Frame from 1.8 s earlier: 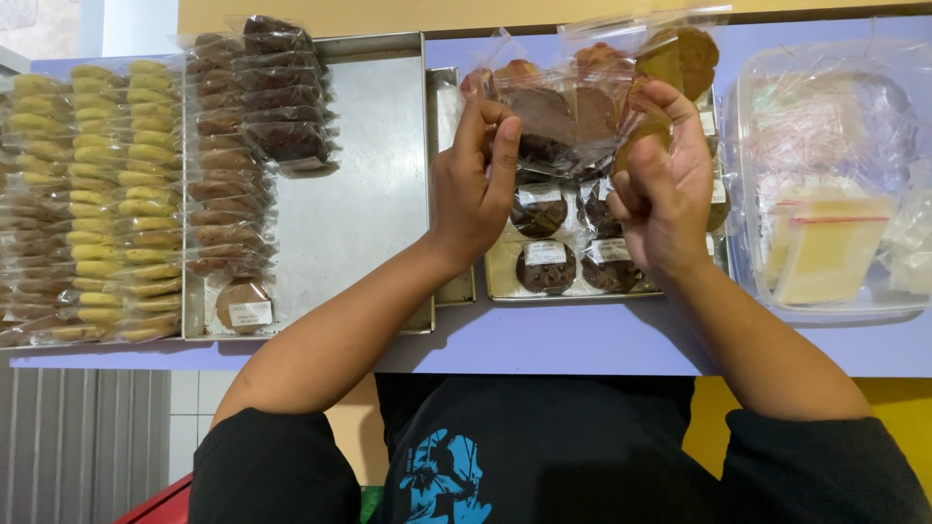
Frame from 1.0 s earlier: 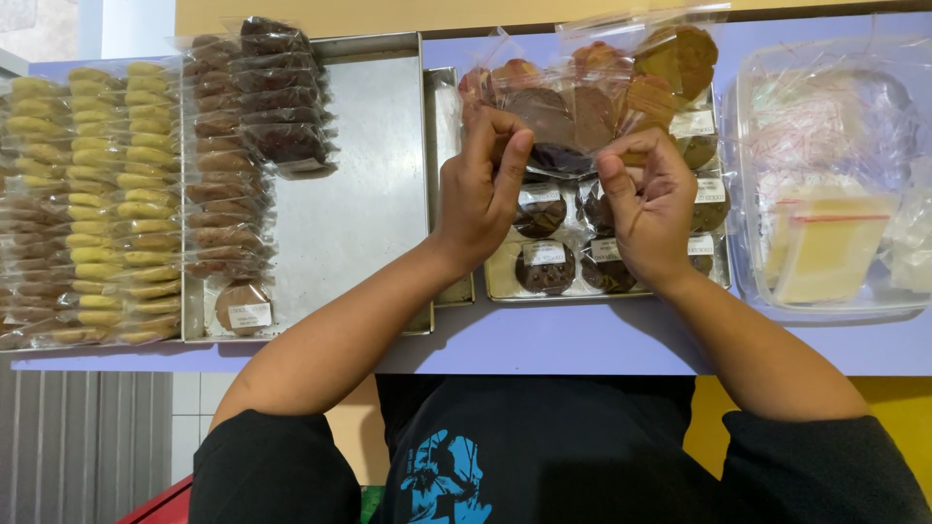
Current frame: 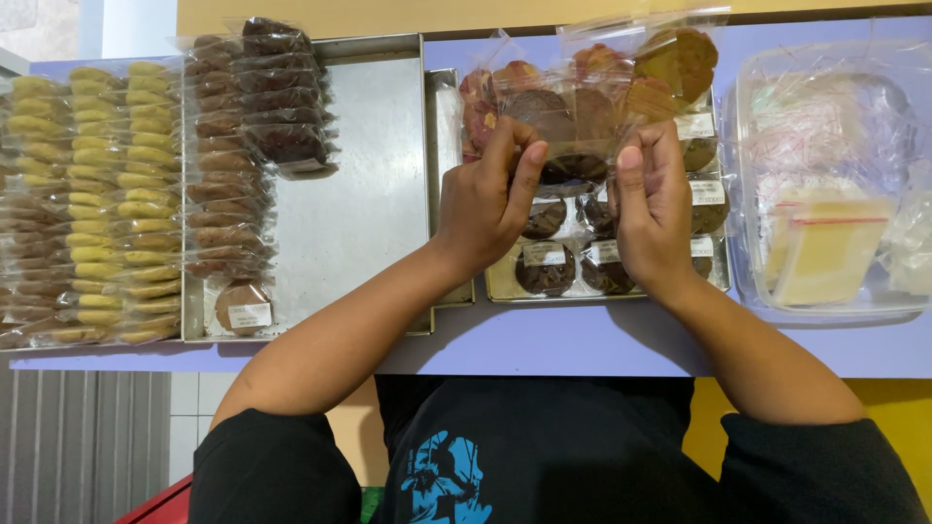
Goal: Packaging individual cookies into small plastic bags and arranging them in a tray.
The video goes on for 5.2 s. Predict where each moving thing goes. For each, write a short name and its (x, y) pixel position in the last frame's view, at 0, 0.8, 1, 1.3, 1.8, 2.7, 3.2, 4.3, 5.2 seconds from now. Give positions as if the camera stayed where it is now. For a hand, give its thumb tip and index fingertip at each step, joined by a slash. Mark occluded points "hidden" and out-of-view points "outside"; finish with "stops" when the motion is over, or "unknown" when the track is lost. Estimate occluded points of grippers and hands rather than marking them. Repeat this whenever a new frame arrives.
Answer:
dark chocolate cookie in clear labeled bag: (574, 166) (574, 161) (574, 159) (577, 152) (584, 146) (589, 148) (598, 162) (617, 178) (582, 180)
left hand: (536, 152)/(536, 160) (542, 158)/(542, 161) (541, 156)/(539, 161) (543, 160)/(539, 166) (559, 175)/(547, 172) (550, 175)/(541, 183) (553, 192)/(544, 205) (559, 199)/(546, 216) (592, 198)/(548, 208)
right hand: (633, 148)/(619, 159) (617, 147)/(609, 143) (622, 151)/(615, 149) (636, 149)/(625, 151) (643, 150)/(637, 150) (648, 163)/(633, 173) (652, 180)/(638, 200) (677, 200)/(678, 222) (615, 194)/(631, 218)

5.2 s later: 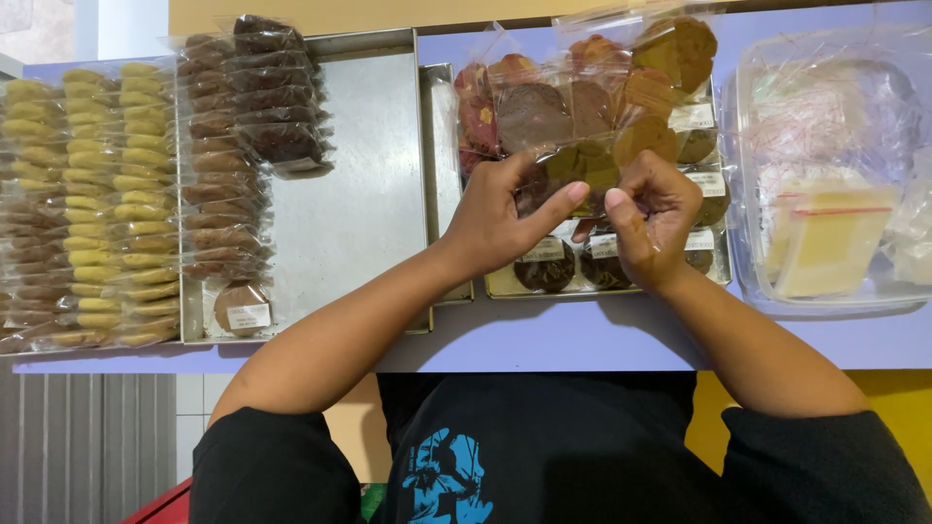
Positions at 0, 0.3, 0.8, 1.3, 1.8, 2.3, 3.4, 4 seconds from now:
dark chocolate cookie in clear labeled bag: (578, 175) (571, 175) (586, 175) (616, 178) (306, 162) (278, 167) (284, 173) (291, 167)
left hand: (588, 193)/(544, 203) (579, 182)/(560, 193) (576, 198)/(558, 182) (580, 199)/(551, 172) (572, 222)/(569, 207) (565, 218)/(555, 210) (570, 187)/(542, 200) (548, 166)/(527, 167)
right hand: (613, 188)/(630, 212) (609, 179)/(615, 142) (649, 117)/(573, 166) (647, 162)/(651, 141) (337, 177)/(349, 161) (322, 162)/(309, 156) (294, 143)/(296, 139) (642, 57)/(605, 82)

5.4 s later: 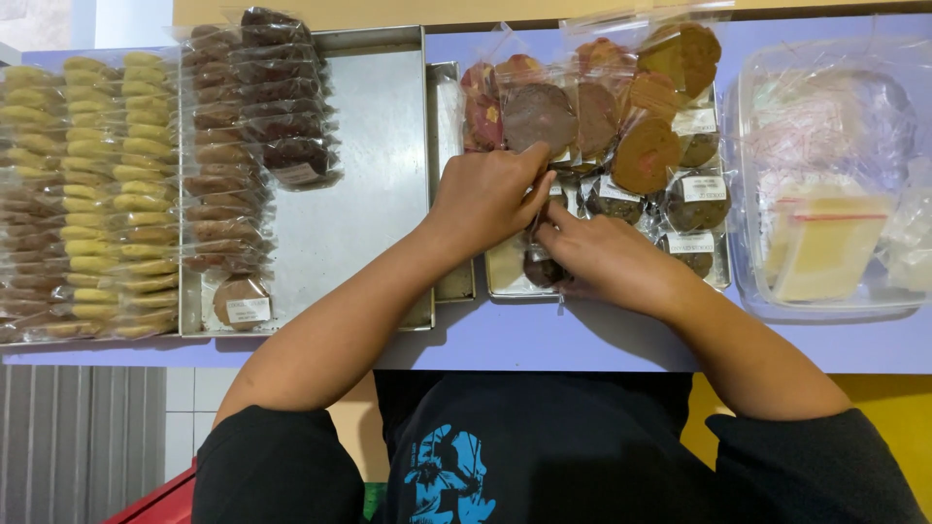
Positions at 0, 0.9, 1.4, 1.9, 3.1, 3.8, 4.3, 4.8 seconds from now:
dark chocolate cookie in clear labeled bag: (546, 261) (635, 130) (587, 150) (582, 163) (579, 196) (545, 159) (564, 178) (577, 199)
left hand: (547, 177)/(532, 180) (553, 158)/(528, 187) (589, 204)/(580, 143) (539, 150)/(574, 147) (570, 171)/(541, 205) (534, 138)/(528, 179) (556, 156)/(561, 184) (569, 177)/(592, 196)
right hand: (569, 283)/(543, 236) (640, 138)/(652, 141) (586, 177)/(593, 177) (632, 167)/(601, 159) (616, 128)/(612, 119) (524, 211)/(537, 207) (628, 132)/(612, 162) (588, 170)/(588, 159)

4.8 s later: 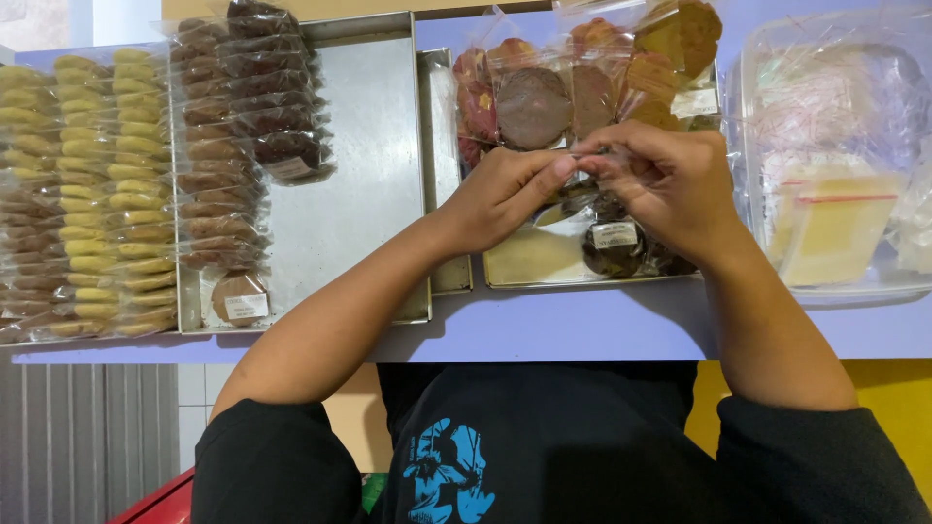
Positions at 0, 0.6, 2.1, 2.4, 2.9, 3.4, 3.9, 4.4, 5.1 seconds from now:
dark chocolate cookie in clear labeled bag: (571, 186) (574, 191) (567, 191) (565, 195) (568, 196) (569, 191) (574, 183) (572, 183) (549, 127)
left hand: (560, 164)/(585, 183) (560, 177)/(585, 169) (564, 169)/(564, 173) (569, 165)/(567, 154) (570, 167)/(590, 138) (577, 189)/(584, 136) (575, 182)/(595, 124) (580, 179)/(599, 118) (548, 132)/(547, 76)
right hand: (580, 156)/(581, 144) (592, 136)/(606, 121) (575, 145)/(570, 135) (573, 145)/(576, 132) (579, 135)/(580, 121) (583, 134)/(589, 128) (615, 127)/(612, 128) (716, 71)/(713, 78) (573, 147)/(588, 146)

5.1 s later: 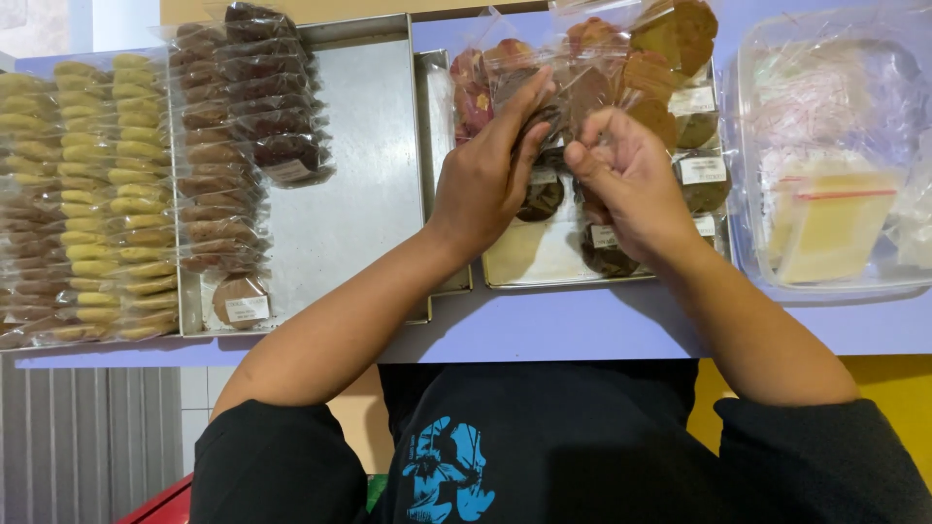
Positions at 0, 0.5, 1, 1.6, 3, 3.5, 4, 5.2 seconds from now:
dark chocolate cookie in clear labeled bag: (545, 128) (566, 122) (577, 124) (579, 159) (569, 147) (566, 137) (556, 120) (575, 117)
left hand: (544, 133)/(542, 78) (575, 158)/(586, 101) (566, 153)/(567, 84) (568, 166)/(549, 167) (545, 148)/(521, 170) (544, 148)/(532, 159) (539, 131)/(523, 140) (538, 147)/(528, 166)
right hand: (569, 148)/(584, 147) (567, 175)/(565, 147) (605, 116)/(599, 144) (603, 124)/(580, 129) (612, 116)/(611, 135) (602, 129)/(616, 135) (598, 109)/(603, 129) (639, 120)/(620, 143)

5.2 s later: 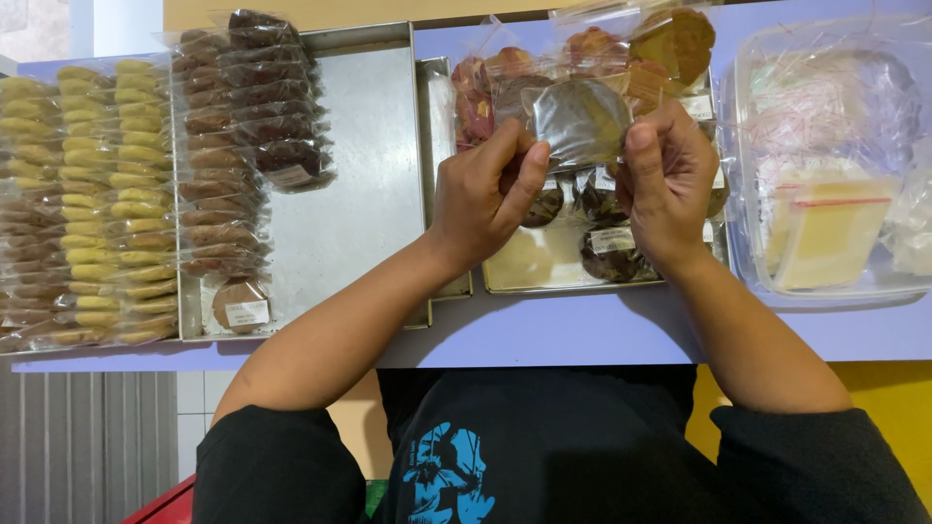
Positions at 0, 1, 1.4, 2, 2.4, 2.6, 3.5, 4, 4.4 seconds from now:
dark chocolate cookie in clear labeled bag: (578, 124) (596, 141) (604, 152) (586, 154) (566, 157) (560, 152) (555, 146) (565, 154) (610, 199)
left hand: (542, 154)/(532, 172) (547, 172)/(536, 194) (556, 180)/(540, 201) (546, 184)/(543, 212) (561, 173)/(523, 218) (555, 172)/(521, 215) (547, 167)/(512, 206) (559, 183)/(556, 170) (552, 185)/(570, 165)
right hand: (641, 127)/(622, 150) (651, 157)/(643, 181) (659, 166)/(653, 187) (643, 159)/(641, 183) (616, 152)/(625, 174) (608, 144)/(637, 154) (597, 154)/(677, 65) (693, 83)/(633, 118) (617, 153)/(605, 183)

